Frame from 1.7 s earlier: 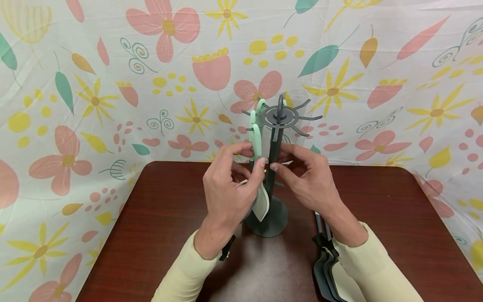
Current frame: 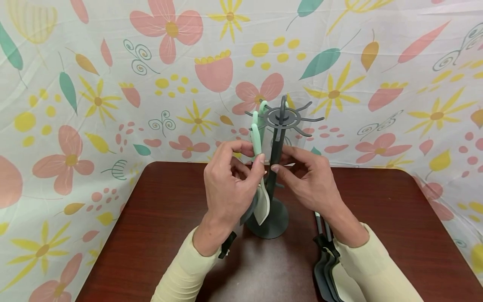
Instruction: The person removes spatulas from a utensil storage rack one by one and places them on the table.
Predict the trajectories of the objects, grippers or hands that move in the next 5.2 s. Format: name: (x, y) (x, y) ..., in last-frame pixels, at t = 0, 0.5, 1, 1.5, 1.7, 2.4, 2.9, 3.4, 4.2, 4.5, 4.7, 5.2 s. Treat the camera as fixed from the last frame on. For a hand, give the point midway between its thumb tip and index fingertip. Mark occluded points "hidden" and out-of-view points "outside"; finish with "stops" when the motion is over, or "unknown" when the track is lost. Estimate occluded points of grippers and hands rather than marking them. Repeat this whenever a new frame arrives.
cream spatula with mint handle: (260, 175) (260, 175) (259, 175) (259, 179) (258, 183) (252, 188) (244, 193) (240, 197) (219, 202) (214, 207) (209, 207) (202, 212)
left hand: (265, 152) (264, 152) (261, 153) (261, 157) (261, 158) (253, 164) (244, 167) (238, 170) (220, 172) (215, 175) (211, 175) (206, 178)

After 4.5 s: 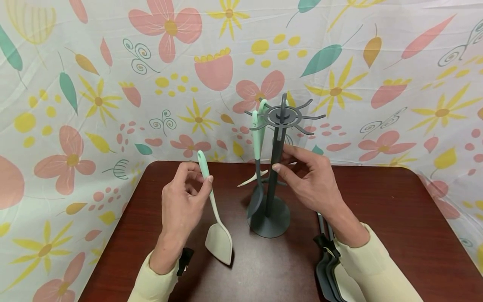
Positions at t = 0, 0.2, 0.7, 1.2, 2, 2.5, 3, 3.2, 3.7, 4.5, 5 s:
cream spatula with mint handle: (214, 206) (209, 207) (203, 212) (204, 211) (209, 212) (210, 213) (211, 216) (211, 217) (211, 217) (211, 249) (211, 249)
left hand: (215, 175) (211, 175) (207, 177) (211, 174) (221, 176) (224, 178) (227, 183) (227, 184) (225, 185) (233, 182) (240, 181)

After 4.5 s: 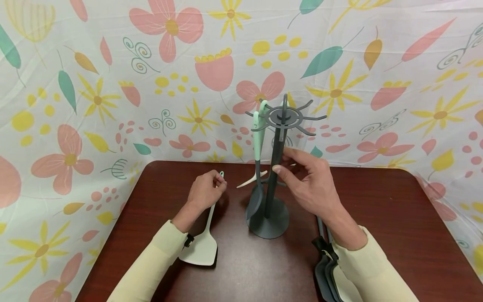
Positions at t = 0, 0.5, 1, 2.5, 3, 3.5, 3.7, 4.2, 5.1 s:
left hand: (232, 183) (240, 182) (249, 185) (267, 184) (267, 183) (268, 184) (267, 184) (266, 184) (261, 185)

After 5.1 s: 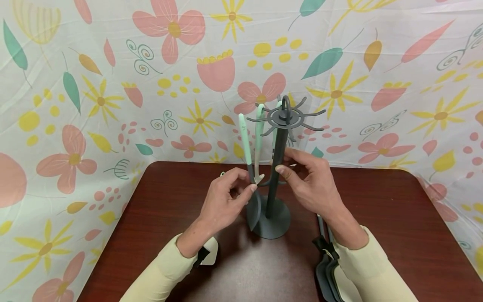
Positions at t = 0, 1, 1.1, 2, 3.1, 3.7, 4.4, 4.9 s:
dark gray spatula with mint handle: (251, 172) (242, 179) (241, 179) (228, 183) (209, 188) (205, 196) (205, 203) (205, 206)
left hand: (262, 185) (252, 191) (251, 192) (238, 194) (217, 196) (213, 201) (214, 205) (213, 207)

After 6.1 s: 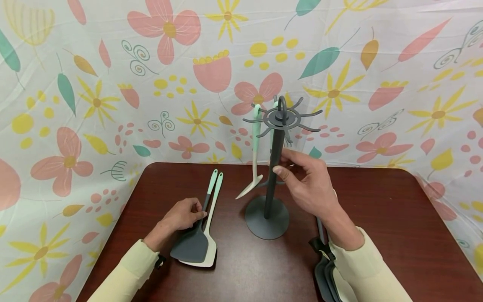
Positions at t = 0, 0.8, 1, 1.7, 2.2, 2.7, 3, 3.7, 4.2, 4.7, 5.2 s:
dark gray spatula with mint handle: (202, 213) (204, 213) (204, 214) (202, 216) (203, 217) (195, 242) stops
left hand: (211, 214) (210, 216) (210, 216) (209, 216) (209, 217) (209, 213) (216, 212) (228, 215) (236, 211) (244, 202) (248, 185)

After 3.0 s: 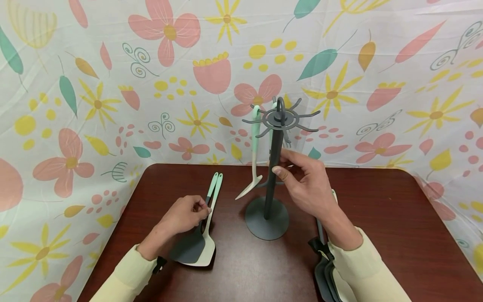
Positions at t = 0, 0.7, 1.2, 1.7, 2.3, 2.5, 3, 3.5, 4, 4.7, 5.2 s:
left hand: (216, 212) (228, 215) (235, 212) (243, 203) (247, 186) (250, 178) (257, 170) (260, 165) (262, 166) stops

